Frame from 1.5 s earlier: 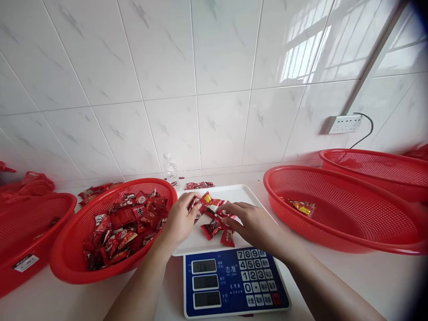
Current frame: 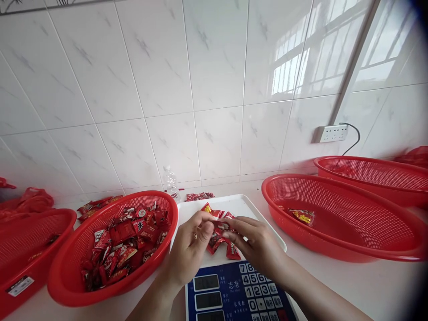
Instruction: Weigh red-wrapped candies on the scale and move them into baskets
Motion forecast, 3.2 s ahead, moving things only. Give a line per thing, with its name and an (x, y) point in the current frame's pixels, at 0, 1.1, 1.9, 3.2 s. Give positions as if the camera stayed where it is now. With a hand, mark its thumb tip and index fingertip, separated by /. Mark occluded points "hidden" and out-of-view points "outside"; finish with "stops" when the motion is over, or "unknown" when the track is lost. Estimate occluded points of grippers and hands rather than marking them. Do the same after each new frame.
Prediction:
red candy packet with white label: (220, 226) (228, 244) (233, 259) (249, 197)
left hand: (210, 221)/(218, 231) (229, 247)/(226, 262) (237, 253)/(239, 275) (218, 225)/(221, 216)
right hand: (226, 229)/(221, 232) (237, 227)/(244, 248) (234, 233)/(237, 264) (256, 191)/(254, 217)

